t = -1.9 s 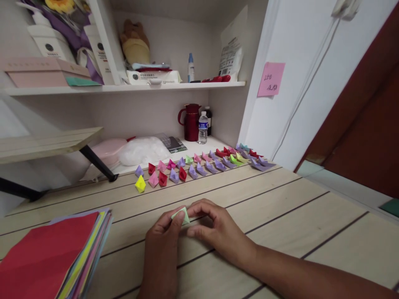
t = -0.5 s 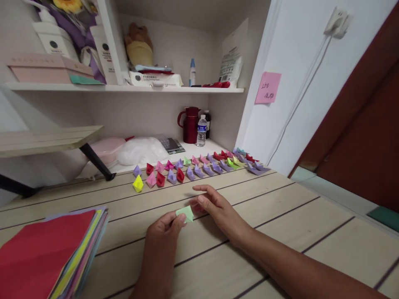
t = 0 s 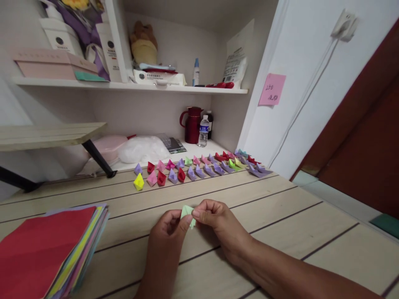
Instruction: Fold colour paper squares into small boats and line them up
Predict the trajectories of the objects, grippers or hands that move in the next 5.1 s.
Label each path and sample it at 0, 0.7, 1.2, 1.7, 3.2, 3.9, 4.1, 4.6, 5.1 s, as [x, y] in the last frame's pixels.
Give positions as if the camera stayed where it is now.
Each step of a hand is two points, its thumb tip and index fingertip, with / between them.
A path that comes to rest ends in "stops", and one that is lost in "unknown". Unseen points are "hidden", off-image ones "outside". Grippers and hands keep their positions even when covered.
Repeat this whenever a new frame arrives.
light green folded paper: [188, 215] [191, 215] [195, 213] [200, 208] [193, 220] [187, 215] [198, 197] [198, 199] [192, 208]
left hand: [192, 214]/[190, 216] [191, 218]/[192, 224] [187, 212]/[191, 224] [191, 216]/[193, 214] [196, 223]/[195, 239] [192, 216]/[186, 226] [179, 210]/[173, 211] [191, 216]/[195, 212] [183, 209]/[189, 227]
right hand: [193, 211]/[199, 218] [191, 216]/[195, 215] [198, 204]/[204, 211] [201, 198]/[206, 205] [194, 206]/[192, 213] [192, 211]/[196, 216] [202, 194]/[202, 198] [203, 194]/[201, 197] [196, 202]/[193, 207]

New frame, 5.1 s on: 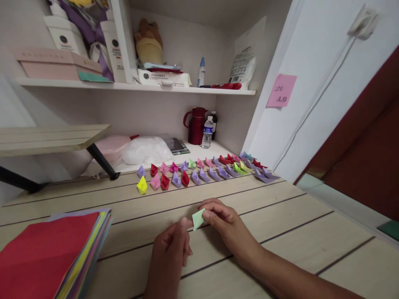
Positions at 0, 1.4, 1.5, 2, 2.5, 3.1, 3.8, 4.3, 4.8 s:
light green folded paper: [198, 218] [200, 218] [200, 221] [194, 225] [198, 225] [194, 226] [199, 228] [198, 233] [197, 228]
left hand: [189, 219]/[194, 237] [197, 227]/[197, 226] [194, 224]/[196, 225] [188, 220]/[194, 216] [193, 225]/[189, 224] [201, 230]/[195, 225] [202, 233]/[200, 231] [200, 235]/[197, 249] [195, 235]/[196, 238]
right hand: [203, 212]/[198, 217] [208, 221]/[202, 207] [207, 222]/[200, 208] [202, 241]/[200, 217] [201, 228]/[200, 220] [201, 219]/[199, 222] [204, 220]/[201, 232] [200, 224]/[196, 235] [196, 237]/[190, 224]

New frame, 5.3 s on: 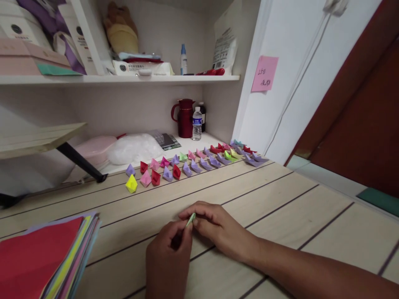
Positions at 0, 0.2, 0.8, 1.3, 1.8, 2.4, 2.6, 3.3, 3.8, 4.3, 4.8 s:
light green folded paper: [191, 218] [191, 218] [186, 218] [185, 216] [195, 201] [185, 217] [184, 215] [183, 213] [186, 215] stops
left hand: [191, 227]/[191, 228] [191, 226]/[191, 228] [189, 221]/[190, 225] [186, 218]/[186, 220] [184, 219]/[188, 219] [179, 213]/[179, 246] [182, 215]/[178, 244] [180, 214]/[172, 242] [181, 214]/[175, 246] [182, 213]/[176, 246] [182, 213]/[173, 243]
right hand: [194, 223]/[179, 218] [194, 223]/[178, 216] [188, 228]/[177, 211] [188, 214]/[186, 200] [198, 200]/[197, 201] [192, 209]/[190, 216] [192, 209]/[187, 215] [189, 228]/[182, 200] [197, 228]/[182, 202] [198, 224]/[180, 210] [193, 217]/[184, 200]

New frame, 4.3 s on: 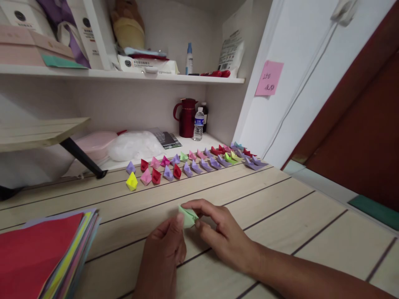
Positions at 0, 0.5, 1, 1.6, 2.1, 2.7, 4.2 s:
light green folded paper: [188, 217] [188, 217] [188, 218] [187, 221] [198, 219] [195, 233] [201, 241]
left hand: [185, 214]/[177, 246] [185, 214]/[174, 242] [184, 213]/[172, 243] [185, 214]/[176, 244] [191, 225]/[184, 208] [193, 233]/[192, 226] [192, 247]/[193, 242]
right hand: [199, 225]/[183, 210] [195, 218]/[187, 201] [200, 224]/[186, 215] [199, 218]/[193, 225] [202, 216]/[201, 220] [197, 225]/[197, 229] [201, 231]/[196, 234]

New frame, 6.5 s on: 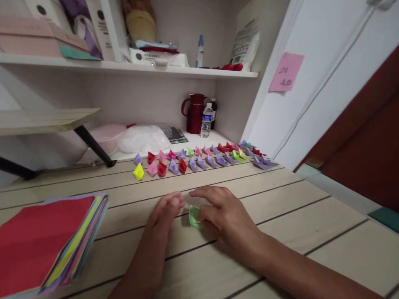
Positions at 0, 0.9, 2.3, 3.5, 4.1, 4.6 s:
light green folded paper: [195, 218] [188, 232] [200, 235] [191, 222] [186, 215] [187, 230]
left hand: [177, 198]/[180, 196] [186, 228]/[190, 233] [181, 236]/[189, 229] [175, 225]/[176, 199] [181, 230]/[179, 222] [187, 236]/[181, 212]
right hand: [204, 215]/[199, 222] [192, 226]/[189, 234] [208, 231]/[195, 234] [206, 226]/[203, 226] [202, 225]/[187, 202] [196, 220]/[186, 214]

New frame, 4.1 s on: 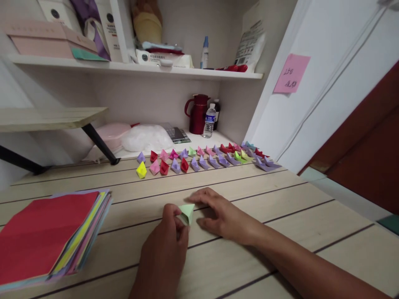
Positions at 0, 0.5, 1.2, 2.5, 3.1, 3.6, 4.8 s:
light green folded paper: [187, 213] [188, 228] [196, 234] [198, 230] [197, 230] [198, 233] [196, 223]
left hand: [182, 227]/[181, 220] [188, 233]/[182, 210] [183, 245]/[187, 228] [186, 237]/[188, 234] [185, 237]/[189, 235] [186, 237]/[189, 240] [186, 236]/[191, 233]
right hand: [203, 223]/[189, 201] [197, 217]/[188, 211] [204, 239]/[195, 226] [202, 237]/[195, 228] [200, 232]/[191, 230] [202, 228]/[194, 232] [204, 225]/[203, 227]

